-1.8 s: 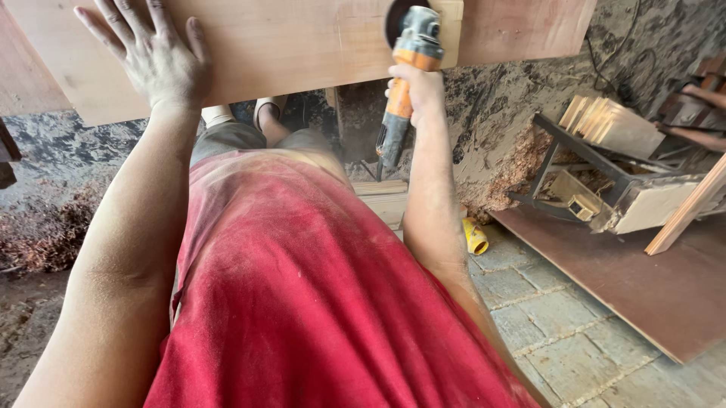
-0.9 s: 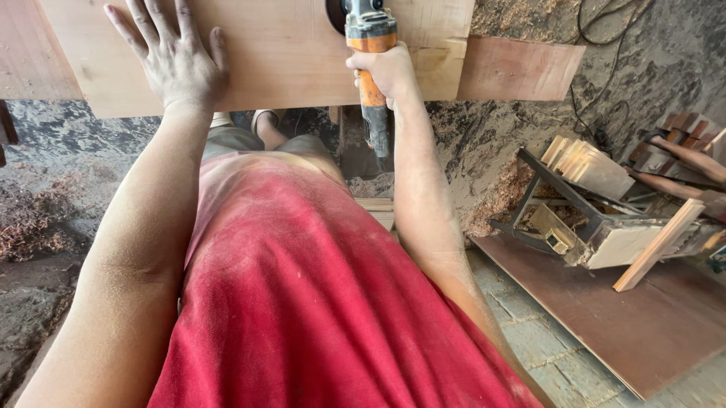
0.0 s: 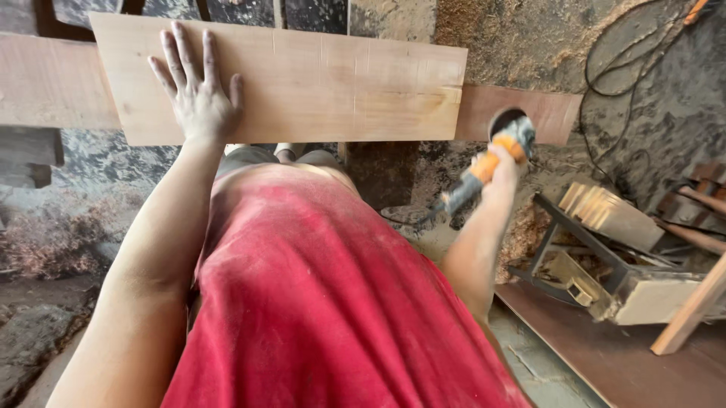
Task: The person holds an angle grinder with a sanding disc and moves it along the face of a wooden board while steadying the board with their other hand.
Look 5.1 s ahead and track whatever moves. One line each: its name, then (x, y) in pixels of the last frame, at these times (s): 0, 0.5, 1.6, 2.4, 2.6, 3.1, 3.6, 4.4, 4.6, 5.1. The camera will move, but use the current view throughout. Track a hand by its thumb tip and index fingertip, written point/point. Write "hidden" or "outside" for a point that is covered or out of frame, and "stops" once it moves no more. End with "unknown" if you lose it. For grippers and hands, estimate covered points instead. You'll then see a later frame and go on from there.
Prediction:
left hand: (239, 79)/(205, 31) (322, 61)/(302, 27) (286, 139)/(294, 121) (117, 137)/(68, 130) (131, 131)/(121, 139) (142, 127)/(132, 133) (130, 128)/(119, 131) (131, 132)/(125, 133) (135, 131)/(127, 132) (146, 134)/(135, 131)
right hand: (491, 147)/(497, 146) (478, 189)/(475, 187) (468, 151)/(467, 146) (376, 130)/(381, 125) (347, 125)/(351, 118) (276, 102)/(282, 94) (286, 114)/(293, 111) (428, 89)/(429, 88) (425, 88)/(425, 88) (374, 87)/(378, 84)

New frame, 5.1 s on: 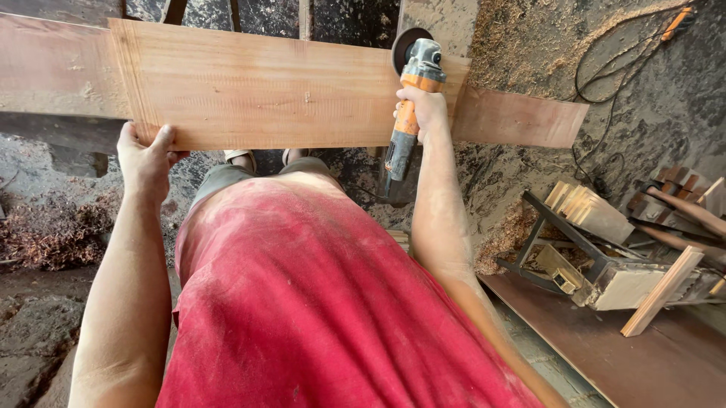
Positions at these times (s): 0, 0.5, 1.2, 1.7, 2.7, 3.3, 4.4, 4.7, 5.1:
left hand: (171, 127)/(159, 124) (164, 121)/(153, 116) (141, 127)/(130, 128) (149, 134)/(138, 130) (157, 117)/(145, 115) (155, 115)/(144, 118) (151, 115)/(140, 114) stops
right hand: (401, 92)/(403, 89) (329, 90)/(332, 82) (422, 103)/(424, 98) (441, 95)/(441, 90) (361, 94)/(365, 90) (397, 111)/(399, 102) (406, 117)/(409, 114) (367, 109)/(369, 100) (355, 129)/(361, 122)

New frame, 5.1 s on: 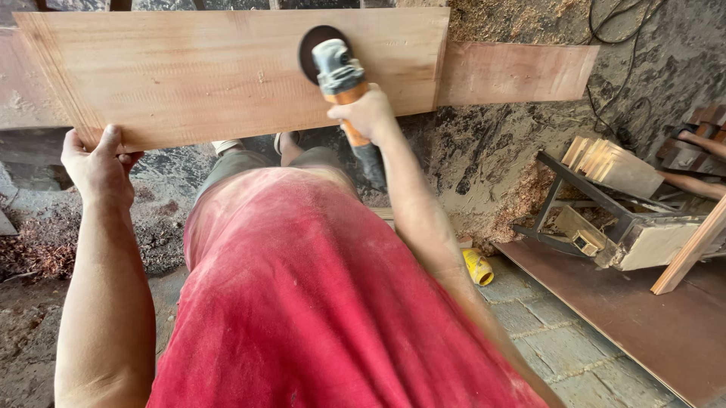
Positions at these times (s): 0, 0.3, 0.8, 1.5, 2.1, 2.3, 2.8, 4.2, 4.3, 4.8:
left hand: (111, 126)/(99, 125) (113, 130)/(100, 128) (121, 128)/(107, 129) (121, 123)/(105, 122) (113, 130)/(98, 126) (124, 128)/(112, 125) (122, 130)/(111, 128) (114, 107)/(109, 108) (104, 111)/(113, 113) (76, 110)/(94, 112)
right hand: (330, 116)/(337, 107) (415, 104)/(418, 97) (389, 95)/(392, 89) (296, 102)/(306, 97) (397, 81)/(399, 73) (372, 78)/(375, 70) (366, 77)/(372, 73) (237, 118)/(242, 111) (225, 122)/(232, 115) (327, 123)/(332, 114)

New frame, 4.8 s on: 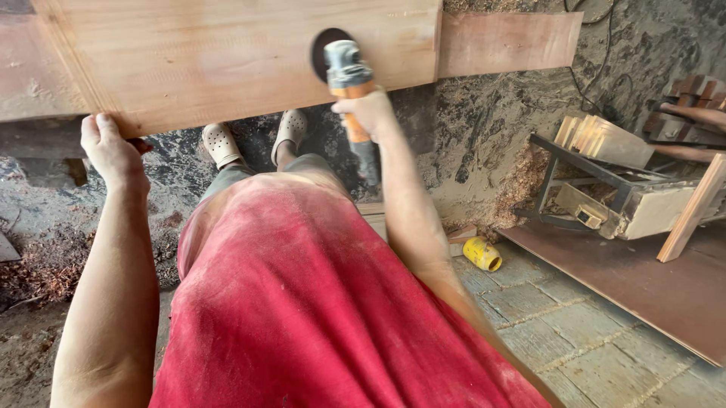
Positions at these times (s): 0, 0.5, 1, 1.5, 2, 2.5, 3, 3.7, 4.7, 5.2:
left hand: (99, 114)/(115, 116) (100, 123)/(115, 123) (108, 127)/(121, 123) (109, 122)/(123, 121) (114, 112)/(134, 116) (95, 112)/(116, 117) (72, 120)/(90, 117) (73, 125)/(88, 122) (86, 120)/(101, 116) (87, 112)/(107, 113)
right hand: (336, 109)/(340, 101) (429, 94)/(429, 88) (415, 90)/(417, 85) (367, 98)/(372, 91) (332, 108)/(337, 99) (310, 114)/(317, 101) (420, 91)/(422, 86) (430, 58)/(430, 54) (409, 56)/(410, 47) (341, 82)/(345, 73)

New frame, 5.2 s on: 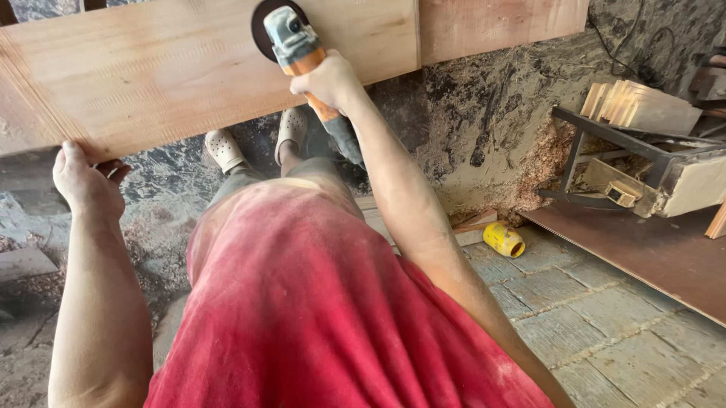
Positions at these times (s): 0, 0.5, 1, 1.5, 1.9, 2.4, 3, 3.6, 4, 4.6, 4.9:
left hand: (62, 141)/(83, 140) (64, 146)/(85, 142) (72, 137)/(93, 136) (94, 119)/(118, 125) (81, 121)/(105, 125) (64, 129)/(87, 132) (58, 131)/(80, 130) (56, 132)/(81, 133) (53, 135)/(76, 134) (98, 93)/(123, 99) (107, 91)/(130, 95)
right hand: (300, 86)/(305, 76) (396, 99)/(399, 92) (348, 120)/(353, 112) (294, 130)/(298, 122) (252, 145)/(257, 133) (378, 121)/(382, 112) (356, 101)/(360, 88) (345, 112)/(348, 103) (389, 107)/(392, 97) (320, 110)/(326, 101) (264, 125)/(274, 113)

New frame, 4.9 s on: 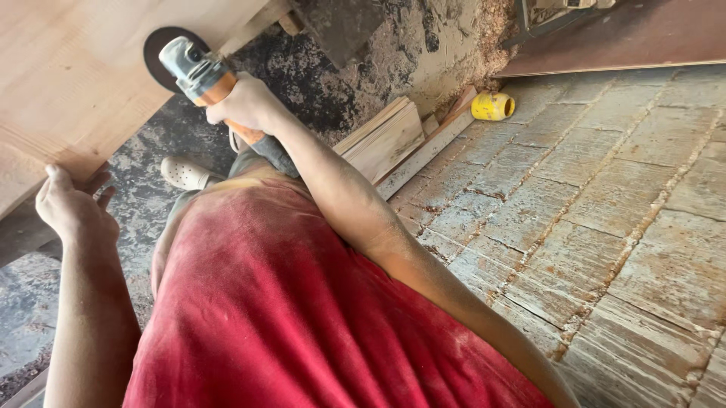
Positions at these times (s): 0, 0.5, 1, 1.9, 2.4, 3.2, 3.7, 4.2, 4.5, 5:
left hand: (47, 165)/(73, 159) (72, 163)/(101, 159) (36, 201)/(62, 195) (55, 204)/(80, 193) (60, 195)/(86, 186) (243, 116)/(252, 120) (179, 73)/(220, 75) (99, 157)/(155, 139) (86, 180)/(135, 154) (92, 190)/(146, 164)
right hand: (215, 117)/(217, 102) (213, 140)/(219, 116) (291, 68)/(291, 58) (207, 80)/(209, 71) (146, 138)/(150, 130) (218, 56)/(217, 46) (159, 73)/(156, 64) (61, 165)/(65, 157) (57, 184)/(59, 177) (59, 198)/(66, 171)

